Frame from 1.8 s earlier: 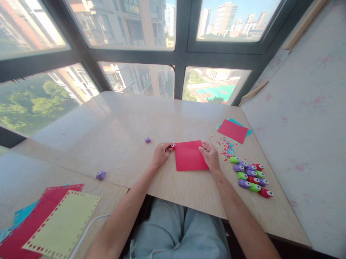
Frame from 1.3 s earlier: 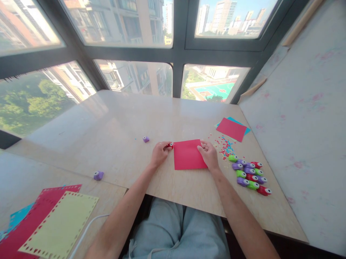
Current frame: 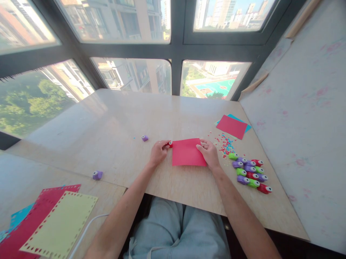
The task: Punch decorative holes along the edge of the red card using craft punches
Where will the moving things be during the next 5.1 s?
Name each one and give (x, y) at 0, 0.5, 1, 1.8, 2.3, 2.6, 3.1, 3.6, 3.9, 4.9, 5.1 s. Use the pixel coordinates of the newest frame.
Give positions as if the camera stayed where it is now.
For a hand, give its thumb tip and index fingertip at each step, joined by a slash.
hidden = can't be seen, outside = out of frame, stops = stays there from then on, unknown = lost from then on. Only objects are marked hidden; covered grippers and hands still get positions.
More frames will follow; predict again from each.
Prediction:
red card: (188, 152) (188, 154) (188, 154) (189, 154) (187, 155) (187, 156) stops
right hand: (197, 145)/(199, 140) (197, 146)/(199, 141) (197, 146)/(199, 141) (197, 146)/(198, 141) (195, 147)/(197, 141) (195, 147)/(197, 141) (195, 145)/(197, 143) (195, 145)/(198, 146) (196, 147)/(199, 148) (195, 149)/(198, 149) (194, 147)/(196, 148)

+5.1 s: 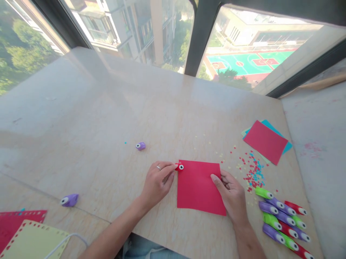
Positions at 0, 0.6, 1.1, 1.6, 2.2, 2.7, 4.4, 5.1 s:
left hand: (172, 172)/(178, 167) (172, 174)/(175, 171) (169, 174)/(170, 173) (176, 170)/(176, 163) (175, 170)/(175, 165) (173, 170)/(174, 163) (182, 163)/(173, 170) (182, 164)/(173, 171)

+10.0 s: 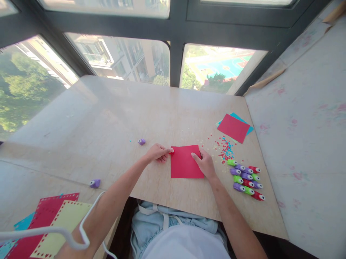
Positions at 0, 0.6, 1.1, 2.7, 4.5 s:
red card: (187, 162) (188, 161) (189, 162) (202, 174) (184, 167)
red craft punch: (171, 151) (169, 151) (169, 150) (155, 150) (224, 167)
left hand: (175, 149)/(167, 157) (168, 146)/(165, 155) (171, 152)/(169, 149) (161, 149)/(159, 149) (217, 157)/(217, 158)
right hand: (193, 153)/(194, 155) (195, 153)/(195, 155) (198, 154)/(197, 155) (215, 172)/(214, 170) (201, 162)/(199, 157)

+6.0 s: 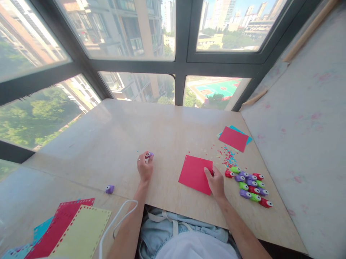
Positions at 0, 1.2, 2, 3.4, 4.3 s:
purple craft punch: (150, 156) (175, 165) stops
left hand: (151, 155)/(149, 152) (174, 168)/(176, 165) stops
right hand: (206, 167)/(206, 170) (201, 168)/(200, 168) (200, 169)/(199, 168) (200, 168)/(199, 167) (199, 167)/(198, 166)

